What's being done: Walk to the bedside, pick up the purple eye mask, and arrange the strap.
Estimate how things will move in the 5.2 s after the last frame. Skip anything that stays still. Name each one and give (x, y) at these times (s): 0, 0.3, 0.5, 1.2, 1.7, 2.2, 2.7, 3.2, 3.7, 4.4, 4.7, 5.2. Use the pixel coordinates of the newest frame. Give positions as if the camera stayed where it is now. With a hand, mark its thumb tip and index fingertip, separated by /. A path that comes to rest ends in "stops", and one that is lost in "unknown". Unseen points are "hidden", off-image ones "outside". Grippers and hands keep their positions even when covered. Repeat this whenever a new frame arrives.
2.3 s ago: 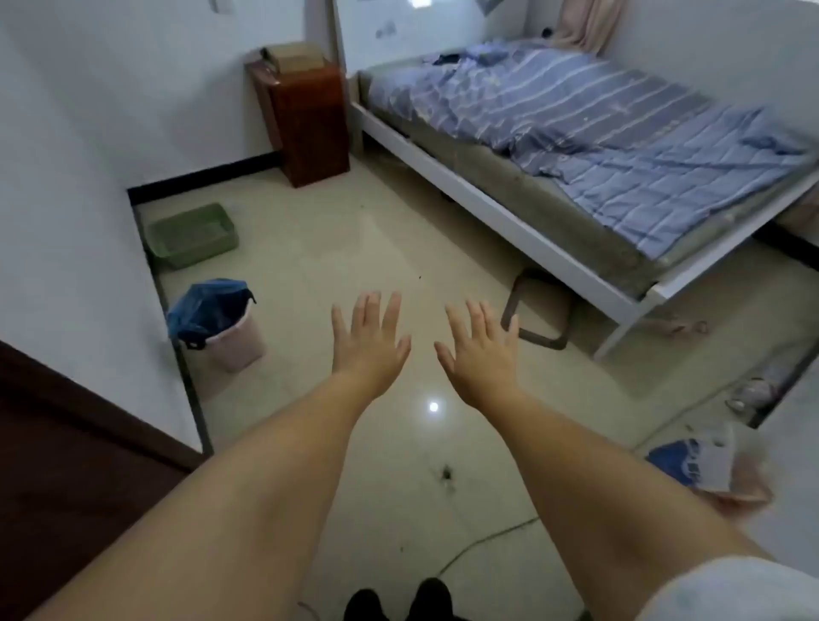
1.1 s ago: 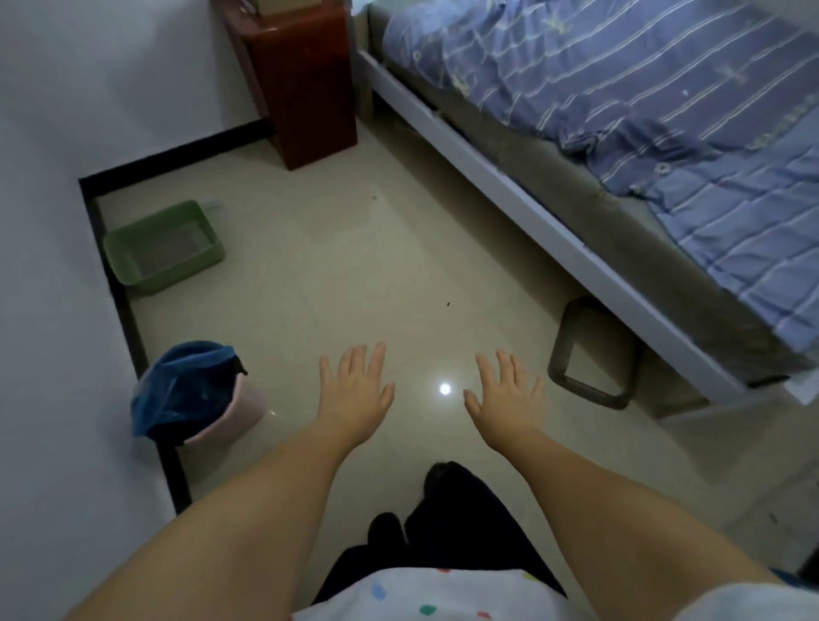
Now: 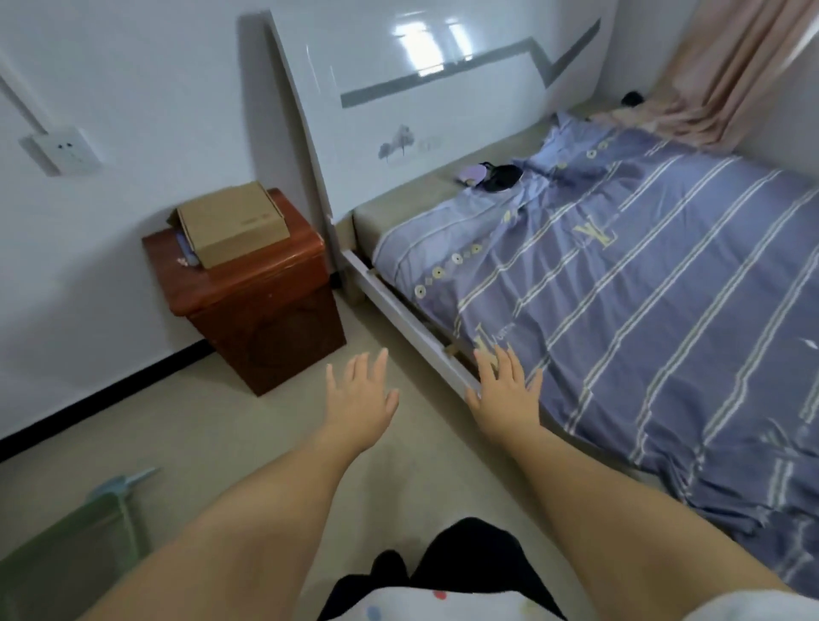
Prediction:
purple eye mask: (473, 174) (473, 174) (473, 174) (473, 174) (469, 168) (444, 137) (436, 116) (346, 105) (299, 106) (344, 86) (338, 74) (338, 113)
left hand: (394, 385)/(380, 344) (418, 271)/(408, 244) (426, 218)/(417, 198) (455, 182)/(451, 177) (461, 179)/(456, 181) (441, 134)/(438, 131) (428, 123)/(425, 128) (354, 143)/(362, 153) (273, 118)/(269, 127) (324, 121)/(282, 55) (359, 97)/(371, 108) (322, 125)/(342, 112)
right hand: (469, 381)/(480, 347) (467, 279)/(475, 258) (471, 228)/(478, 211) (463, 203)/(470, 200) (464, 213)/(472, 209) (459, 136)/(463, 144) (439, 111)/(441, 119) (360, 98)/(352, 110) (313, 113)/(311, 112) (359, 106)/(358, 110) (355, 113)/(354, 117) (321, 131)/(322, 141)

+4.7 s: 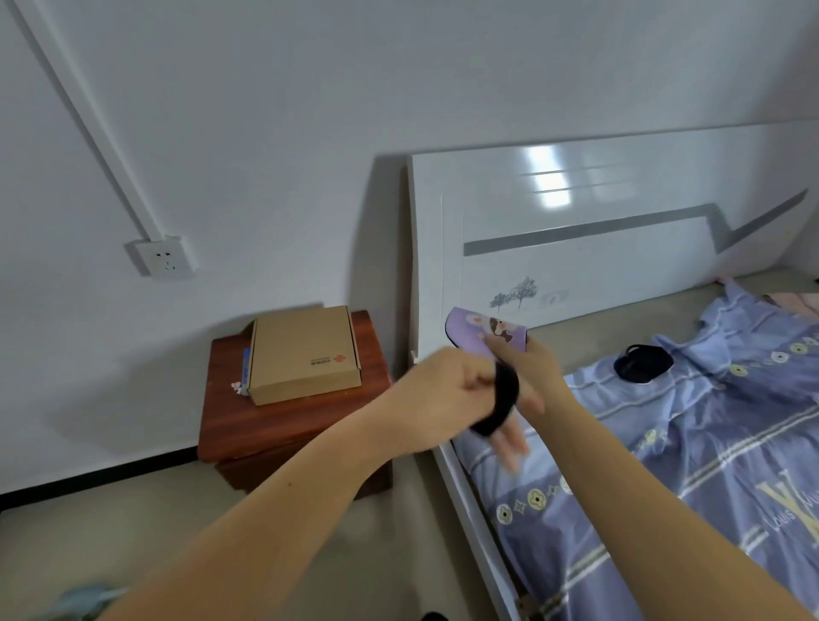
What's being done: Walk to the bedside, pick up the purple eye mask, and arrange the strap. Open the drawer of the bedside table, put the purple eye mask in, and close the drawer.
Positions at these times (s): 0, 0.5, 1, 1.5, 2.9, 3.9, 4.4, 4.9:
purple eye mask: (481, 332) (467, 397) (465, 404) (408, 383) (380, 477) (277, 481) (265, 473) (265, 473)
wooden bedside table drawer: (275, 458) (275, 458) (275, 458) (275, 458) (313, 471) (334, 467) stops
left hand: (508, 389)/(524, 413) (432, 383)/(470, 371) (418, 382)/(447, 375) (371, 376)/(409, 379) (233, 515)/(224, 508) (255, 484)/(255, 487) (291, 448)/(291, 434) (510, 365)/(509, 351)
right hand: (484, 338)/(482, 345) (429, 378)/(427, 378) (423, 350)/(403, 353) (414, 355)/(405, 363) (392, 476)/(389, 470) (296, 470)/(298, 475) (345, 432)/(354, 424) (562, 374)/(572, 364)

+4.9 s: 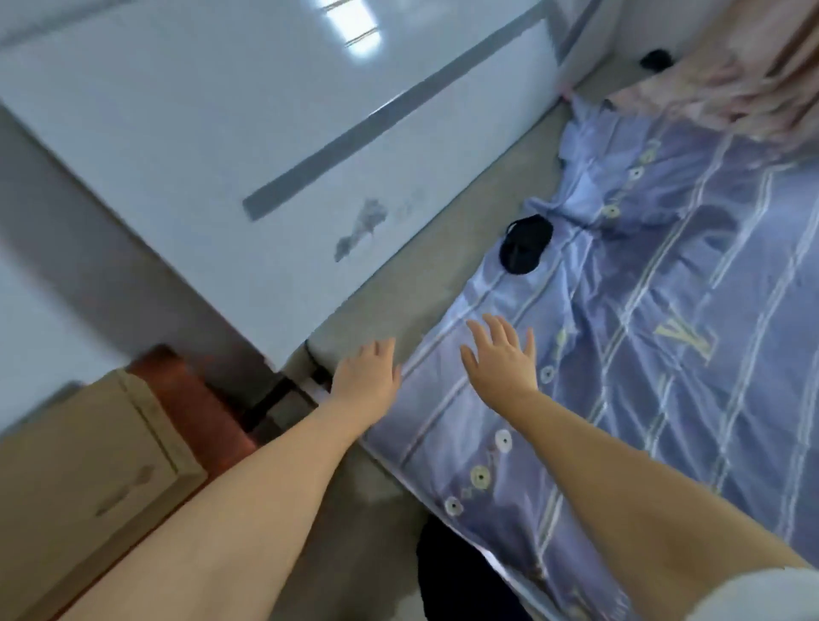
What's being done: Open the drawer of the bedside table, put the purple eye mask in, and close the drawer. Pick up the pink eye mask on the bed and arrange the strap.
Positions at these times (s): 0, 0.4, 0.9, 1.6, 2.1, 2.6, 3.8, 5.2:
pink eye mask with black back: (525, 245) (525, 245) (531, 241) (506, 264) (433, 386) outside outside outside
left hand: (398, 365)/(388, 338) (515, 295)/(512, 281) (497, 274)/(499, 272) (485, 284)/(482, 289) (443, 357)/(427, 289) outside outside outside
right hand: (466, 345)/(471, 320) (549, 315)/(550, 305) (536, 329)/(539, 318) (523, 322)/(535, 291) (440, 331)/(429, 333) outside outside outside

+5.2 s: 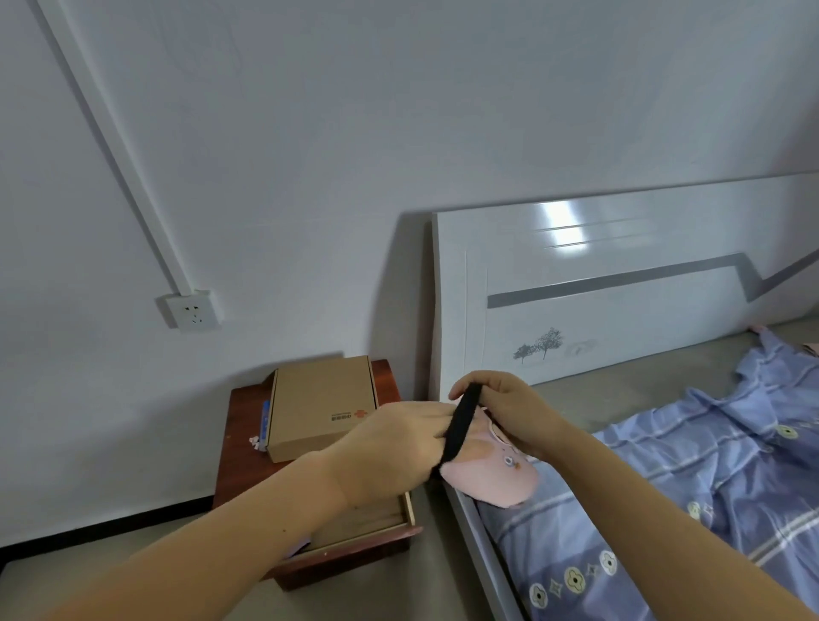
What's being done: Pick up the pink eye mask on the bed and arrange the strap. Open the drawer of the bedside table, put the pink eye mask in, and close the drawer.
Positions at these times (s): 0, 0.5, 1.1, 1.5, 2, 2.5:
pink eye mask with black back: (489, 464) (428, 430) (371, 540) (345, 522) (342, 513) hidden
wooden bedside table drawer: (356, 530) (356, 530) (356, 530) (356, 530) (330, 537) (331, 509)
left hand: (455, 452)/(480, 436) (396, 436)/(426, 410) (350, 531)/(354, 537) (319, 521)/(322, 521) (297, 565)/(306, 568) (276, 538)/(275, 540)
right hand: (466, 390)/(447, 403) (457, 399)/(432, 394) (384, 524)/(389, 541) (365, 515)/(365, 519) (375, 532)/(369, 542) (379, 509)/(382, 497)

